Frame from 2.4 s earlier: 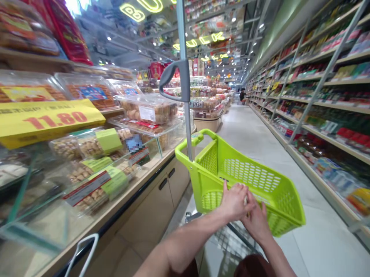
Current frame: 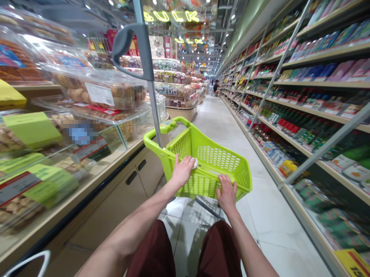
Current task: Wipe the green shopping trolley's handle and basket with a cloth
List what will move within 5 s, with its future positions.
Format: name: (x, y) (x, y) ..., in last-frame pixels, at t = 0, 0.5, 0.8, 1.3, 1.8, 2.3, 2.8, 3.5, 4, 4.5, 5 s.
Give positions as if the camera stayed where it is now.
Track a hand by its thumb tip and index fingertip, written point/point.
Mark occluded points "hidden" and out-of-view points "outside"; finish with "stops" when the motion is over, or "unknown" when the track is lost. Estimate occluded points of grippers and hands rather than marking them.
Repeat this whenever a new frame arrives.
white cloth: (195, 163) (195, 164) (186, 156) (201, 167) (204, 169) (200, 164) (193, 169) (211, 176) (237, 186) (250, 186) (225, 176)
left hand: (189, 166)/(194, 160) (191, 167)/(196, 161) (183, 162)/(189, 155) (195, 169)/(201, 163) (199, 171)/(205, 166) (197, 168)/(198, 160) (190, 179)/(190, 161) (193, 180)/(193, 162) stops
right hand: (221, 188)/(218, 177) (221, 187)/(219, 176) (222, 188)/(220, 177) (222, 189)/(220, 177) (223, 189)/(221, 177) (215, 180)/(215, 169) (194, 172)/(193, 165) (213, 179)/(212, 172) (236, 186)/(236, 181) (249, 192)/(245, 182) (230, 189)/(223, 176)

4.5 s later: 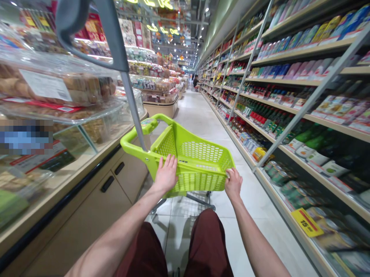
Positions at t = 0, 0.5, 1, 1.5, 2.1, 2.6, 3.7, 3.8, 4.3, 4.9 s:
white cloth: (229, 174) (207, 168) (209, 167) (222, 170) (203, 165) (152, 152) (127, 115) (135, 128) (136, 119) (129, 93)
green shopping trolley: (183, 158) (184, 159) (185, 159) (187, 161) (189, 163) (190, 167) (185, 172) stops
left hand: (176, 175)/(178, 159) (177, 176)/(178, 160) (179, 177)/(180, 160) (180, 177)/(180, 162) (153, 168)/(153, 153) (148, 166)/(143, 148) (145, 162)/(139, 146) stops
right hand: (229, 179)/(225, 171) (212, 179)/(205, 168) (212, 179)/(207, 168) (222, 177)/(219, 166) (204, 173)/(200, 162) (160, 158)/(148, 146) (137, 126)/(121, 123) (143, 140)/(130, 139) (146, 136)/(132, 134) (140, 113)/(126, 107)

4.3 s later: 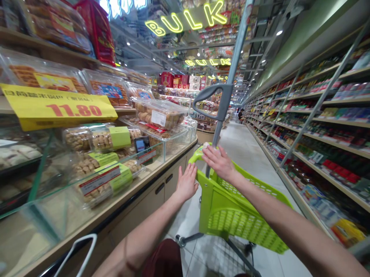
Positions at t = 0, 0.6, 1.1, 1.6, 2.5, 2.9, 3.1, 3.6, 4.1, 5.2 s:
white cloth: (206, 147) (210, 131) (205, 151) (206, 154) (205, 161) (207, 149) (210, 138) (204, 168) (205, 176) (195, 206)
green shopping trolley: (238, 205) (239, 206) (239, 203) (239, 201) (241, 198) (241, 202) (241, 202) (241, 202) (241, 207) (248, 239)
left hand: (198, 183)/(197, 167) (200, 181)/(199, 166) (200, 183)/(199, 168) (203, 185)/(201, 169) (201, 186)/(202, 170) (201, 187)/(201, 170) (201, 186)/(201, 170) (200, 187)/(202, 170) (199, 189)/(201, 172) (204, 212)/(202, 205)
right hand: (210, 161)/(201, 158) (212, 145)/(205, 139) (210, 162)/(203, 159) (210, 165)/(203, 162) (209, 174)/(201, 168) (211, 162)/(203, 156) (212, 153)/(204, 147) (209, 182)/(201, 176) (213, 192)/(204, 183) (194, 221)/(197, 202)

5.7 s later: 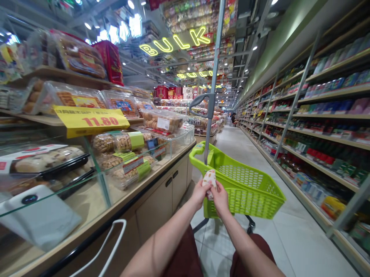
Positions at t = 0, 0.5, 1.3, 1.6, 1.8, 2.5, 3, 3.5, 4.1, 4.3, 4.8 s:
white cloth: (209, 181) (211, 182) (210, 189) (210, 191) (209, 187) (206, 188) (203, 188) (212, 160) (211, 170) (214, 166) (222, 170)
green shopping trolley: (234, 185) (234, 185) (234, 185) (234, 185) (234, 185) (234, 185) (234, 185) (232, 176) stops
left hand: (213, 184)/(210, 180) (216, 187)/(215, 188) (213, 194)/(211, 192) (213, 197)/(211, 194) (212, 194)/(208, 188) (210, 193)/(208, 190) (208, 195)/(208, 191) (201, 192)/(200, 183) (202, 195)/(204, 181) (205, 194)/(206, 180) (211, 197)/(213, 183)
right hand: (210, 185)/(213, 179) (209, 198)/(209, 181) (207, 195)/(211, 182) (209, 196)/(212, 184) (211, 194)/(213, 182) (210, 197)/(210, 181) (206, 198)/(203, 185) (213, 170)/(207, 163) (212, 180)/(206, 174) (214, 176)/(208, 170) (222, 182)/(217, 174)

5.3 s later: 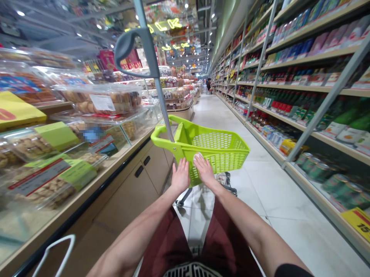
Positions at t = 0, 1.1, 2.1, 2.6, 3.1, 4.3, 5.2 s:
white cloth: (198, 157) (219, 160) (238, 150) (246, 151) (245, 164) (211, 163) (187, 148)
green shopping trolley: (200, 149) (203, 148) (207, 148) (207, 147) (204, 148) (204, 149) (197, 152)
left hand: (187, 176)/(188, 161) (208, 172)/(211, 159) unknown
right hand: (199, 166)/(193, 160) (220, 169)/(214, 163) (237, 161)/(233, 152) (245, 162)/(242, 153) (246, 170)/(241, 162) (216, 172)/(208, 165) (193, 160)/(186, 152)

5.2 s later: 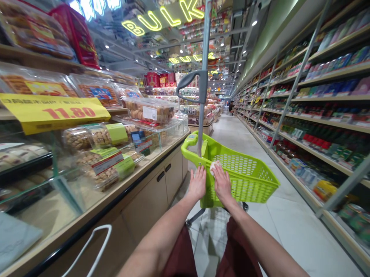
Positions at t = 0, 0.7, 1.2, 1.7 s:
white cloth: (214, 166) (201, 161) (196, 159) (196, 160)
left hand: (203, 183)/(206, 171) (194, 179)/(195, 165) (191, 168)/(192, 154) (191, 163)/(194, 153)
right hand: (218, 179)/(212, 169) (205, 173)/(198, 163) (202, 168)/(195, 158) (202, 172)/(193, 162)

